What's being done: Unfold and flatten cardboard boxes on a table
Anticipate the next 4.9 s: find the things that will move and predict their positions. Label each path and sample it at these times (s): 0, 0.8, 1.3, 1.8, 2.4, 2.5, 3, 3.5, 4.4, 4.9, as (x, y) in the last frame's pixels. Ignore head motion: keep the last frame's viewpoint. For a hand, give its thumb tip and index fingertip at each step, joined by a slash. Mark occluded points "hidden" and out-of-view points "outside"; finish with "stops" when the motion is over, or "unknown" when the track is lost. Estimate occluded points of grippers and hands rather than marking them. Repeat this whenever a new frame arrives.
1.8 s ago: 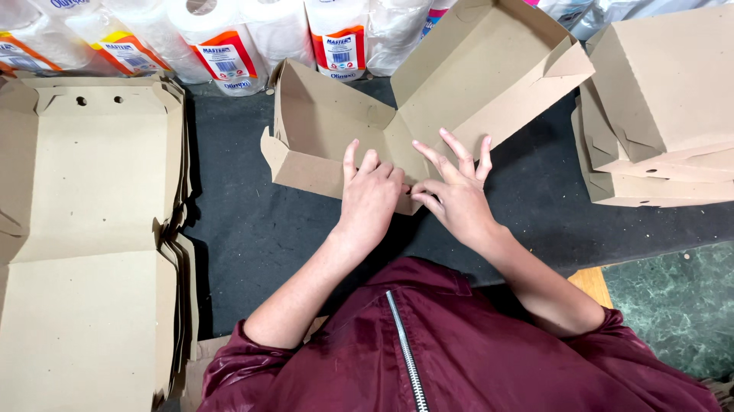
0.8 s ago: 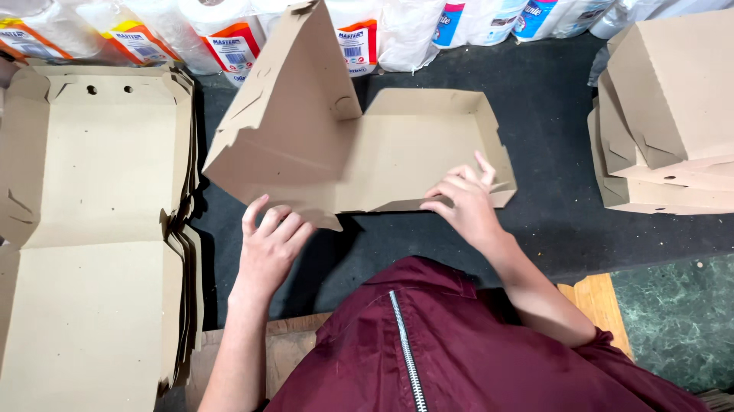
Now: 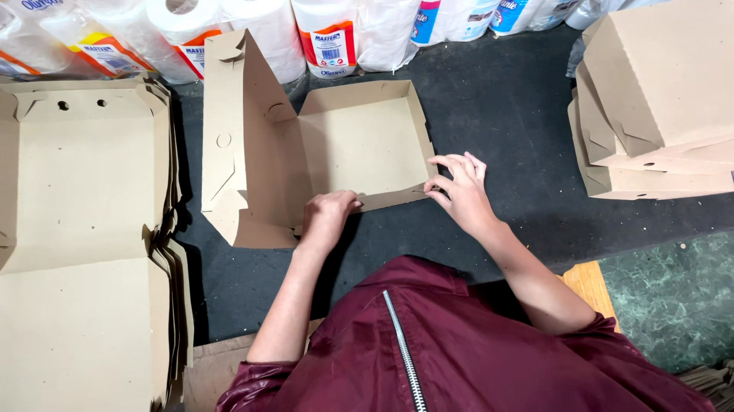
brown cardboard clamshell box: (312, 151) (310, 154) (305, 155) (305, 156) (307, 155) (307, 154) (312, 150) (324, 143) (330, 135) (332, 131)
left hand: (359, 204)/(354, 208) (359, 204)/(354, 207) (402, 197)/(398, 202) (403, 196)/(400, 202) (401, 195)/(398, 198) (403, 197)/(399, 200) (368, 130)/(364, 114) (274, 31)/(273, 16) (296, 167)/(287, 145) (332, 199)/(334, 195)
right hand: (425, 193)/(429, 189) (420, 196)/(421, 193) (413, 202)/(414, 198) (413, 201)/(413, 198) (439, 199)/(437, 196) (439, 202)/(437, 190) (463, 154)/(457, 117) (484, 167)/(500, 113) (394, 215)/(390, 213) (418, 176)/(421, 172)

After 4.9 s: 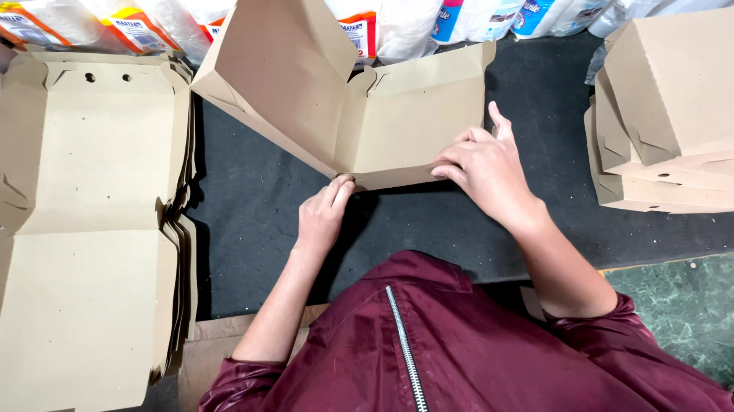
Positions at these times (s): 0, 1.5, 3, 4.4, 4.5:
brown cardboard clamshell box: (353, 120) (364, 117) (410, 125) (410, 136) (403, 134)
left hand: (347, 188)/(350, 184) (353, 187)/(353, 198) (304, 180)/(300, 182) (291, 194)/(288, 174) (280, 193)/(274, 169)
right hand: (434, 171)/(437, 167) (483, 152)/(485, 146) (373, 182)/(373, 188) (392, 238)/(380, 234) (426, 183)/(422, 170)

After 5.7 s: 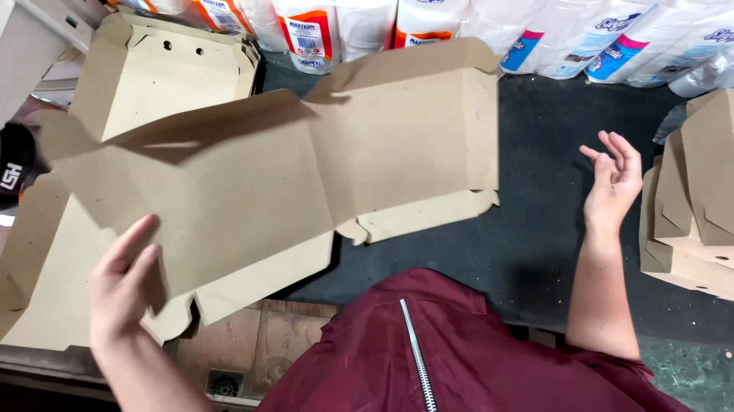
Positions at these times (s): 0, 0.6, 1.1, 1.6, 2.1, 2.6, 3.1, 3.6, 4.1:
brown cardboard clamshell box: (310, 172) (143, 183) (157, 180) stops
brown cardboard clamshell box: (713, 160) (713, 160) (713, 160) outside outside outside outside (555, 142) (463, 154)
left hand: (155, 250)/(147, 219) (116, 323)/(84, 313) (249, 229)/(225, 225) (346, 209)/(343, 194) (373, 221)/(376, 209) (364, 223)/(367, 211) (365, 223)/(367, 211) (433, 205)/(455, 201) (437, 182)/(461, 168)

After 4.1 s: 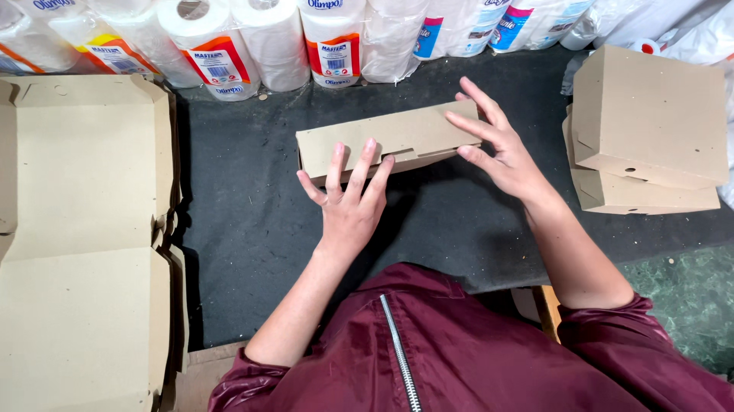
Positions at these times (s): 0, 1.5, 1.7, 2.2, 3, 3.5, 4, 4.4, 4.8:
brown cardboard clamshell box: (390, 143) (374, 121) (376, 121) (376, 122) (374, 125) (376, 125) (374, 121) (381, 148) (425, 144)
left hand: (375, 176)/(391, 157) (408, 201)/(402, 174) (408, 201)/(401, 174) (406, 197)/(397, 169) (331, 178)/(337, 189) (329, 180)/(343, 183) (354, 196)/(351, 149) (378, 234)/(398, 199) (403, 234)/(401, 237)
right hand: (459, 149)/(447, 113) (451, 158)/(454, 159) (455, 156)/(457, 160) (470, 207)/(464, 139) (447, 193)/(443, 156) (451, 193)/(443, 155) (454, 191)/(446, 144) (439, 109)/(458, 92) (513, 117)/(510, 111)

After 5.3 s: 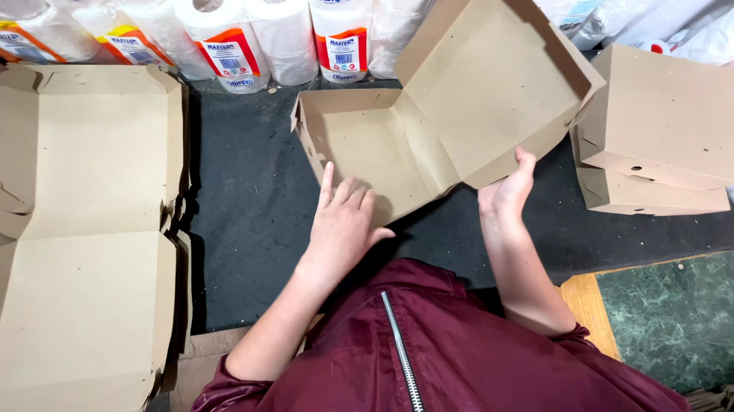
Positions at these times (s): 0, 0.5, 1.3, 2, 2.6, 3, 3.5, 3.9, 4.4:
brown cardboard clamshell box: (436, 126) (410, 117) (409, 121) (395, 122) (325, 132) (328, 127) (311, 130) (319, 126) (324, 129)
left hand: (393, 234)/(370, 197) (368, 180)/(357, 178) (373, 173)/(362, 169) (337, 167)/(322, 164) (346, 206)/(335, 190) (365, 187)/(355, 184) (360, 185)/(351, 184) (356, 180)/(346, 181) (373, 193)/(364, 188)
right hand: (520, 147)/(513, 138) (457, 159)/(480, 139) (401, 190)/(398, 190) (419, 194)/(416, 178) (387, 195)/(385, 196) (413, 179)/(412, 172) (409, 181)/(401, 180) (430, 163)/(422, 162) (421, 165)/(438, 134)

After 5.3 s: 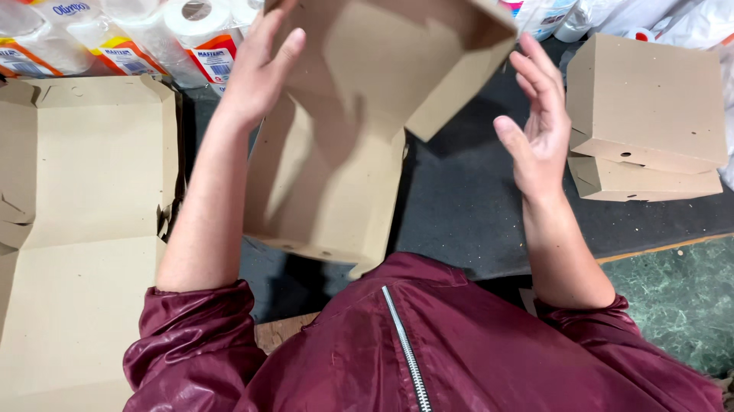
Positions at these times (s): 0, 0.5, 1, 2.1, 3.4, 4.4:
brown cardboard clamshell box: (356, 114) (334, 135) (328, 125) (341, 129) (420, 138) (417, 140)
left hand: (299, 36)/outside (281, 155)/(242, 144) (342, 189)/(347, 183) (348, 193)/(347, 202) (348, 200)/(343, 200) (318, 211)/(315, 213)
right hand: (495, 121)/(507, 62) (379, 233)/(375, 196) (407, 173)/(408, 168) (403, 169)/(405, 164) (388, 216)/(393, 203) (379, 200)/(389, 197)

